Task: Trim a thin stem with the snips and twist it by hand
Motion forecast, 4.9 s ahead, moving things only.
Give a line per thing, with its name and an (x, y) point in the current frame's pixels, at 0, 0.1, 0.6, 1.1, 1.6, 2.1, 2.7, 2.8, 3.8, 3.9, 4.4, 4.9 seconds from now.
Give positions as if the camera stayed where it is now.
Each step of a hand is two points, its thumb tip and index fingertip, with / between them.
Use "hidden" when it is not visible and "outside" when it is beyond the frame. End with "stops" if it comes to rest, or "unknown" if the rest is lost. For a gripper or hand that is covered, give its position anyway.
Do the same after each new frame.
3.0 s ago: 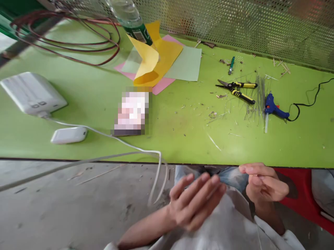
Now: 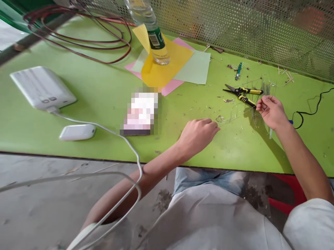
thin pale stem: (239, 117) (239, 117) (242, 111) (235, 60) (227, 87) (208, 73) (237, 63) (240, 67) (225, 96) (225, 95) (224, 92) (223, 90)
left hand: (216, 128)/(213, 130) (216, 129)/(213, 130) (212, 126)/(211, 130) (213, 123)/(212, 124) (217, 118)/(217, 115) (212, 107)/(211, 105) (231, 120)/(226, 120) (231, 121)/(227, 121) (230, 126)/(226, 126) stops
right hand: (259, 93)/(264, 99) (260, 94)/(265, 99) (262, 93)/(265, 99) (246, 105)/(246, 97) (220, 125)/(217, 125) (220, 129)/(218, 126) (230, 109)/(230, 105) (230, 110)/(230, 106) (222, 113)/(225, 108) stops

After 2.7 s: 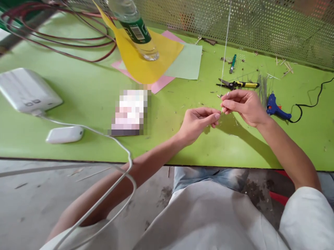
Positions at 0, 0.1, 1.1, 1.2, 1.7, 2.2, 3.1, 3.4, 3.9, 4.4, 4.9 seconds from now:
thin pale stem: (225, 52) (228, 57) (216, 90) (216, 89) (214, 86) (213, 84) (226, 70) (222, 69) (239, 64) (235, 66) (230, 77)
left hand: (223, 116)/(220, 116) (223, 116)/(220, 117) (223, 122)/(219, 122) (223, 122)/(219, 123) (222, 122)/(219, 124) (224, 124)/(218, 124) (223, 123)/(224, 120) (223, 122)/(224, 120) (224, 118)/(220, 117) (223, 117)/(219, 116) (225, 116)/(223, 117)
right hand: (221, 104)/(222, 100) (220, 104)/(222, 100) (212, 109)/(217, 103) (212, 109)/(217, 104) (211, 109)/(217, 105) (211, 108)/(216, 105) (220, 106)/(220, 103) (217, 108)/(218, 104) (214, 110)/(219, 106) (212, 110)/(216, 106) (211, 109)/(218, 110)

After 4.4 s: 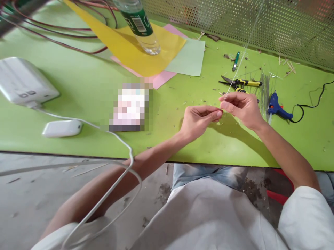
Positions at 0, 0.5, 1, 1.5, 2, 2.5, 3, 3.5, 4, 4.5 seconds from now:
yellow and black snips: (240, 83) (240, 83) (240, 83) (242, 87) (260, 85) (253, 114) (245, 122) stops
thin pale stem: (241, 62) (235, 74) (236, 50) (230, 42) (231, 55) (228, 74) (238, 84) (243, 88) (244, 93) (241, 93)
left hand: (226, 115)/(221, 113) (229, 114)/(225, 115) (225, 110)/(223, 114) (223, 108)/(222, 111) (227, 111)/(225, 115) (226, 117)/(225, 122) (230, 123)/(228, 127) (231, 126)/(228, 130) (233, 131)/(229, 132) (234, 130)/(230, 132)
right hand: (216, 107)/(219, 104) (215, 106)/(222, 108) (217, 106)/(218, 100) (246, 101)/(247, 83) (260, 103)/(260, 83) (257, 128)/(247, 116) (252, 134)/(240, 124) (252, 136)/(241, 128) stops

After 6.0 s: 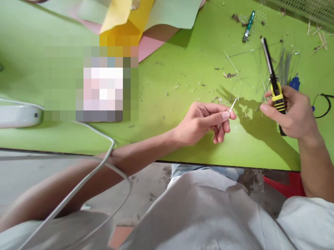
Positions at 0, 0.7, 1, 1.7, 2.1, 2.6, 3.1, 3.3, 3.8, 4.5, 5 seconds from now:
yellow and black snips: (275, 87) outside stops
thin pale stem: (232, 106) (240, 123) (242, 119) (231, 93) (231, 87) (221, 76) (226, 94) (224, 95) (226, 93) hidden hidden
short thin stem piece: hidden hidden hidden hidden hidden hidden hidden hidden hidden (223, 93) (231, 87)
left hand: (240, 120)/(234, 121) (246, 130)/(239, 130) (239, 123)/(232, 123) (223, 104)/(221, 104) (225, 104)/(223, 101) (225, 95)/(218, 93) (232, 97)/(225, 99) (230, 98)/(222, 98) (235, 101)/(226, 101) (228, 103)/(224, 103) (234, 108)/(225, 104)
right hand: (259, 105)/(266, 100) (242, 124)/(241, 121) (250, 117)/(252, 122) (233, 86)/(239, 88) (228, 83)/(231, 83) (233, 101)/(227, 102) (223, 93)/(230, 89) (220, 97)/(227, 92) (221, 87)/(225, 86) (237, 114)/(237, 109) (247, 134)/(246, 134)

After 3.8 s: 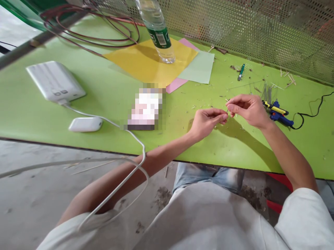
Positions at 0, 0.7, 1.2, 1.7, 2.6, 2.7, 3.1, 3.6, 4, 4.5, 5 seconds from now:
thin pale stem: (228, 111) hidden hidden (237, 102) (231, 111) (231, 110) (230, 113) (239, 128) stops
short thin stem piece: hidden (225, 112) (230, 108) (229, 110) (228, 115) (228, 115) (228, 122) hidden hidden hidden hidden
left hand: (233, 116)/(227, 117) (229, 117)/(226, 118) (233, 121)/(226, 119) (233, 117)/(227, 119) (233, 118)/(228, 117) (232, 119)/(229, 117) (228, 128)/(227, 127) (119, 152)/(97, 159) (135, 139)/(133, 123) (131, 137)/(130, 123) (130, 137)/(129, 120)
right hand: (225, 108)/(227, 107) (235, 126)/(235, 123) (244, 143)/(243, 143) (232, 105)/(236, 91) (230, 106)/(235, 103) (230, 107)/(236, 104) (229, 109)/(235, 105) (241, 122)/(245, 121) (239, 125)/(243, 124) stops

